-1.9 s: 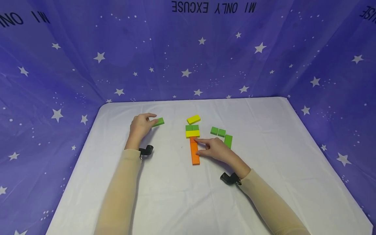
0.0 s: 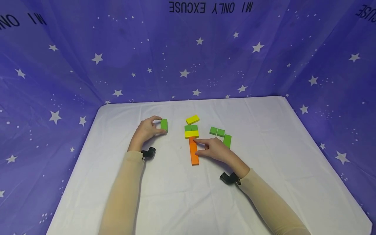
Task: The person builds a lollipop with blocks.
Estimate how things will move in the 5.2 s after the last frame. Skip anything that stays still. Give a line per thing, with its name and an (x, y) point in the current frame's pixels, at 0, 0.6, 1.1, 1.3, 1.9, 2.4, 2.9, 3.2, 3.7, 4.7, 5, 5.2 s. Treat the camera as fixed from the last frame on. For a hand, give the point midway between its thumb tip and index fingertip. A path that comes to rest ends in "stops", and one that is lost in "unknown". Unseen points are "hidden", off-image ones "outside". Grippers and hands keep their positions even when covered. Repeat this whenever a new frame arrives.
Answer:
green rectangular block: (164, 125) (177, 125) (181, 125) stops
left hand: (163, 125) (176, 126) (179, 127) (180, 127) (180, 127) (180, 126) (181, 125) (186, 136) (194, 148) stops

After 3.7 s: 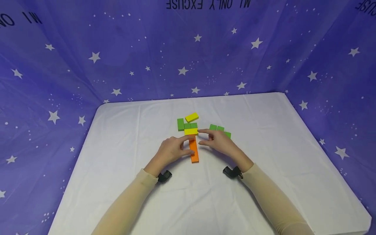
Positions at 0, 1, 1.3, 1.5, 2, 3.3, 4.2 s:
small green square block: (213, 127) (213, 127) (213, 127) (213, 127) (213, 128) (199, 119) (192, 118)
right hand: (197, 138) (213, 128) (214, 129) (214, 129) (215, 130) (201, 119) (194, 118)

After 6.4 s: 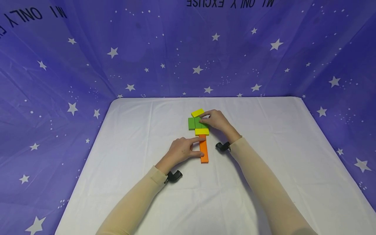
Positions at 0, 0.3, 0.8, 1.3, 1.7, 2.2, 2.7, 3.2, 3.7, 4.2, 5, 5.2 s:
small green square block: hidden hidden hidden (232, 132) (232, 132) (232, 132) (232, 132) (232, 132) (232, 131) (229, 127) (214, 117) (211, 117)
right hand: (199, 119) (199, 119) (203, 116) (218, 115) (228, 121) (233, 126) (234, 130) (233, 131) (233, 132) (231, 127) (215, 117) (212, 117)

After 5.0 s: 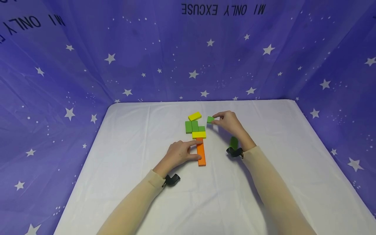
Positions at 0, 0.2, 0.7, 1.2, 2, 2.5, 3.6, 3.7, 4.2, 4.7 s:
small green square block: (210, 119) (208, 120) (203, 122) stops
right hand: (211, 120) (209, 120) (204, 121) (202, 122) (202, 122) (207, 120) (229, 131) (230, 133) (236, 142) (236, 144)

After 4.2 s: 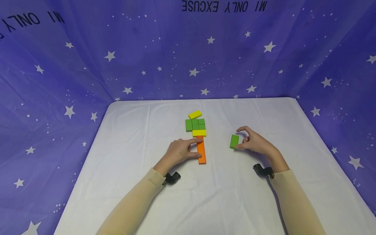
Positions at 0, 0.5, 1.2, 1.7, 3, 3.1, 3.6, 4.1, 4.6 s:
green rectangular block: (234, 142) (234, 141) (233, 136) (228, 131) (212, 123) (211, 123) (209, 123) stops
right hand: (236, 140) (236, 143) (235, 138) (230, 132) (212, 123) (212, 123) (210, 124) stops

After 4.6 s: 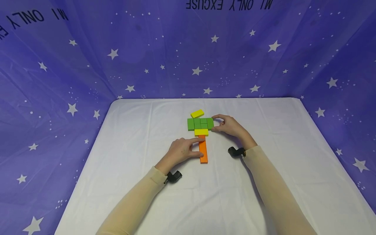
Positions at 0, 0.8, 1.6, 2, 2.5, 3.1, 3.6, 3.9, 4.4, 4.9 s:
right hand: (211, 123) (211, 117) (203, 110) (201, 112) (201, 112) (204, 113) stops

